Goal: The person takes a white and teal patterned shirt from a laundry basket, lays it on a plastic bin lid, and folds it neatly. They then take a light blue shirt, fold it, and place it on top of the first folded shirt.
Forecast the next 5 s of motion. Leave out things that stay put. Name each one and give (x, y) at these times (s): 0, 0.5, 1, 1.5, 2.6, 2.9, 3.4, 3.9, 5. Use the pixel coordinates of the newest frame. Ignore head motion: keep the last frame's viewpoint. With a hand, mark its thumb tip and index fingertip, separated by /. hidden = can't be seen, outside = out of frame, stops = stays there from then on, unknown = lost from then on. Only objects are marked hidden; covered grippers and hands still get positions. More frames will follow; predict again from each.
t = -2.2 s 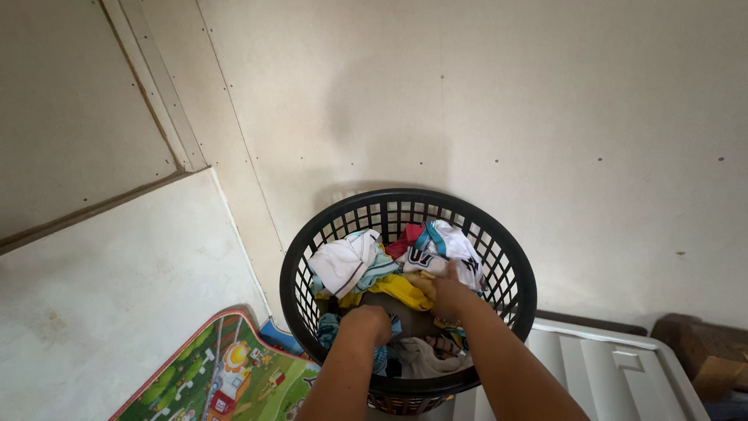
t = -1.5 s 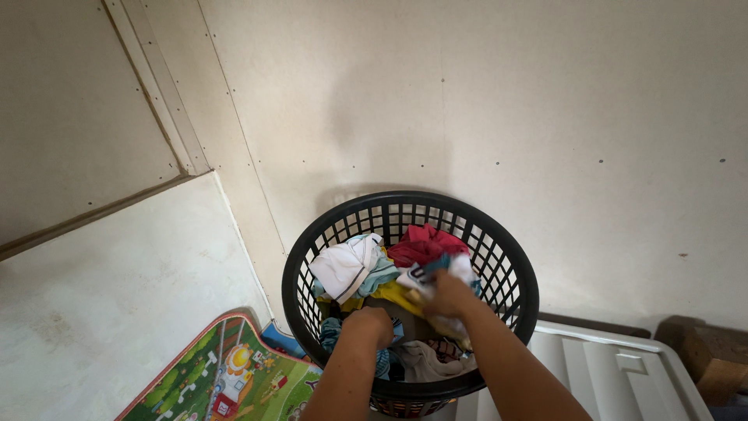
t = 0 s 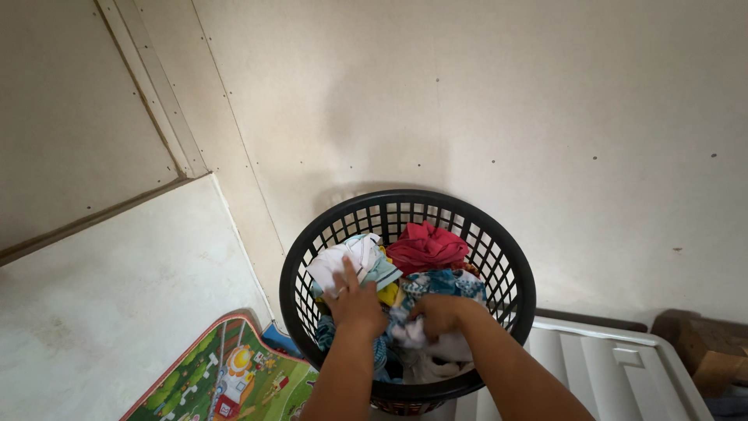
white and teal patterned jersey: (435, 306) (442, 315) (425, 290) (440, 247) (433, 263) (427, 289) (439, 298) (434, 293) (437, 302)
bunch of light blue and white clothes: (354, 268) (357, 289) (357, 293) (357, 292) (339, 305) (341, 296) (339, 295) (338, 291) (304, 397)
left hand: (377, 319)/(371, 286) (369, 316)/(365, 308) (370, 325)/(364, 321) (371, 326)/(363, 323) (391, 272)/(385, 248) (384, 265)/(388, 254) (383, 264)/(387, 258) (396, 270)/(396, 255) (405, 323)/(403, 292)
right hand: (437, 341)/(411, 323) (406, 355)/(410, 355) (416, 266)/(432, 251) (457, 225)/(468, 216) (462, 216)/(452, 212) (437, 254)/(442, 248) (416, 318)/(418, 307) (422, 315)/(422, 302) (457, 306)/(443, 301)

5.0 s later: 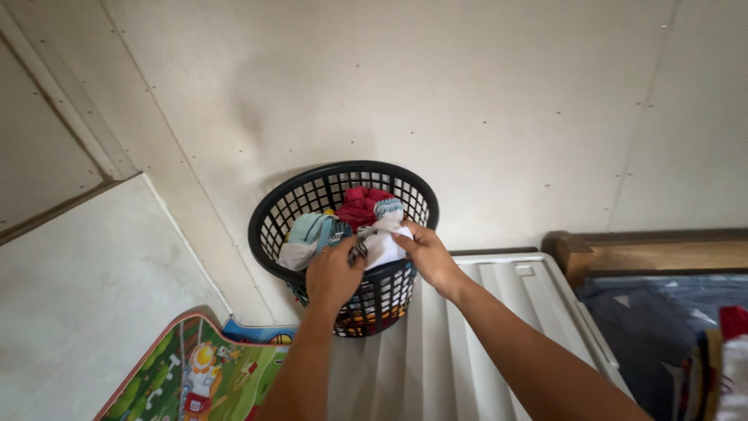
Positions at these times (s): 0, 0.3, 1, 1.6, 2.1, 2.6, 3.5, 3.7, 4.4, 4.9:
white and teal patterned jersey: (381, 236) (396, 234) (455, 239) (509, 299) (452, 319) (438, 281) (517, 275) (504, 281) (492, 283) (476, 278)
left hand: (360, 259)/(354, 237) (359, 241)/(357, 242) (341, 174)/(359, 195) (488, 258)/(475, 247) (437, 245)/(441, 238) (371, 234)/(379, 232) (372, 240)/(376, 246) (375, 239)/(366, 237) (372, 211)/(368, 201) (394, 261)/(381, 242)
right hand: (395, 233)/(385, 234) (420, 209)/(410, 211) (526, 156)/(526, 170) (502, 186)/(484, 197) (449, 289)/(440, 209) (548, 203)/(535, 190) (693, 66)/(684, 60) (718, 60)/(705, 56) (676, 128)/(664, 93) (630, 153)/(641, 165)

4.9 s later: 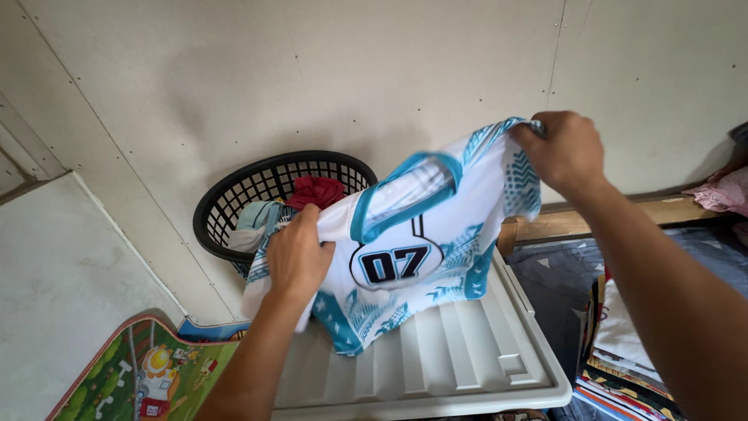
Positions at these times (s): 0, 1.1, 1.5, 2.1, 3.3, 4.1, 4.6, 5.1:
white and teal patterned jersey: (403, 246) (426, 232) (440, 263) (446, 355) (426, 340) (382, 268) (387, 234) (389, 243)
left hand: (331, 238)/(317, 222) (323, 179)/(324, 193) (320, 182)/(315, 182) (403, 297)/(399, 286) (433, 325)/(414, 306) (283, 218)/(291, 214) (252, 190)/(255, 180) (264, 203)/(260, 196)
right hand: (517, 129)/(527, 140) (570, 128)/(566, 125) (573, 144)/(573, 137) (476, 309)/(482, 278) (453, 322)/(455, 307) (477, 233)/(468, 222) (507, 147)/(520, 137) (523, 172)/(526, 162)

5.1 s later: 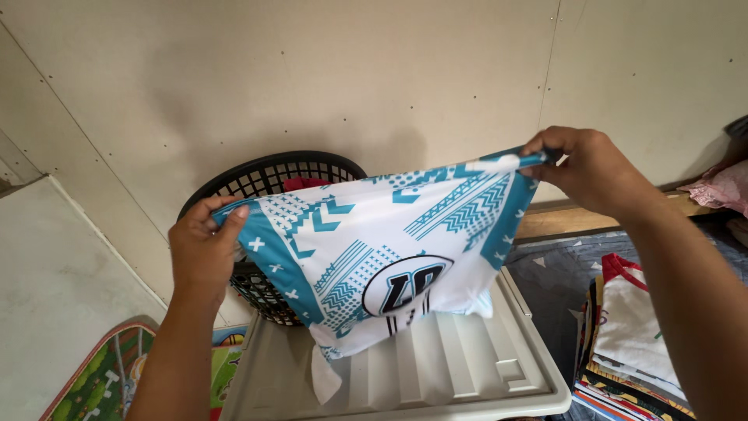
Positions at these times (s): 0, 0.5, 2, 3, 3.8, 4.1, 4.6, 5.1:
white and teal patterned jersey: (380, 251) (380, 251) (289, 252) (422, 374) (421, 368) (427, 376) stops
left hand: (244, 209)/(240, 202) (225, 201)/(218, 209) (103, 268)/(100, 245) (461, 393)/(453, 374) (321, 397)/(327, 376) outside/(318, 417) (334, 346)/(322, 358) (320, 352)/(321, 356)
right hand: (522, 174)/(524, 163) (535, 158)/(552, 145) (422, 140)/(404, 124) (507, 320)/(530, 288) (497, 367)/(494, 334) (524, 342)/(520, 332) (502, 352)/(529, 350) (523, 343)/(522, 351)

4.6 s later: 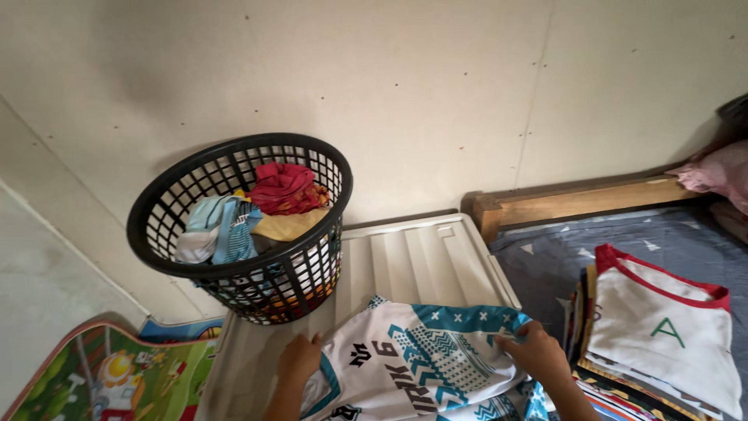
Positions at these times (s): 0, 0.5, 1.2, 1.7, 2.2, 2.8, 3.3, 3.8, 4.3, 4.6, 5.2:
white and teal patterned jersey: (421, 363) (418, 364) (410, 375) (391, 343) (380, 246) (400, 347) (403, 304) (417, 255) (422, 239) (416, 300) (409, 336)
left hand: (321, 334)/(309, 346) (306, 341)/(309, 344) (280, 366)/(283, 374) (219, 313)/(214, 307) (163, 235)/(158, 222) (259, 379)/(273, 365) (246, 323)/(237, 319) (227, 257)/(231, 256) (302, 260)/(298, 257) (305, 318)/(303, 316) (274, 381)/(273, 382)
right hand: (496, 338)/(523, 335) (518, 329)/(516, 336) (520, 326)/(524, 344) (544, 250)/(540, 251) (603, 138)/(597, 130) (543, 289)/(531, 289) (547, 244)/(544, 239) (577, 172)/(585, 176) (579, 182)/(573, 173) (533, 270)/(526, 265) (545, 335)/(538, 340)

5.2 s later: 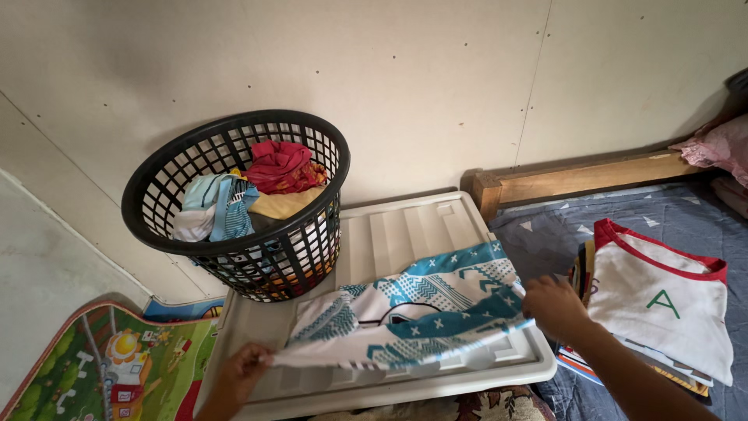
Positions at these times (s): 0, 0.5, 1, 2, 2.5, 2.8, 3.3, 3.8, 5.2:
white and teal patterned jersey: (403, 316) (401, 325) (416, 324) (393, 292) (383, 261) (379, 236) (408, 208) (432, 178) (405, 320)
left hand: (269, 359)/(269, 361) (305, 356)/(296, 346) (305, 330)/(299, 326) (284, 326)/(282, 310) (275, 330)/(270, 335) (268, 321)/(296, 327) (279, 279)/(311, 252) (332, 215)/(344, 190) (281, 387)/(279, 359)
right hand: (537, 314)/(530, 319) (481, 312)/(464, 301) (471, 394)/(462, 365) (514, 254)/(505, 249) (480, 176)/(466, 160) (469, 150)/(453, 127) (531, 134)/(509, 114) (538, 127)/(520, 113) (546, 323)/(525, 305)

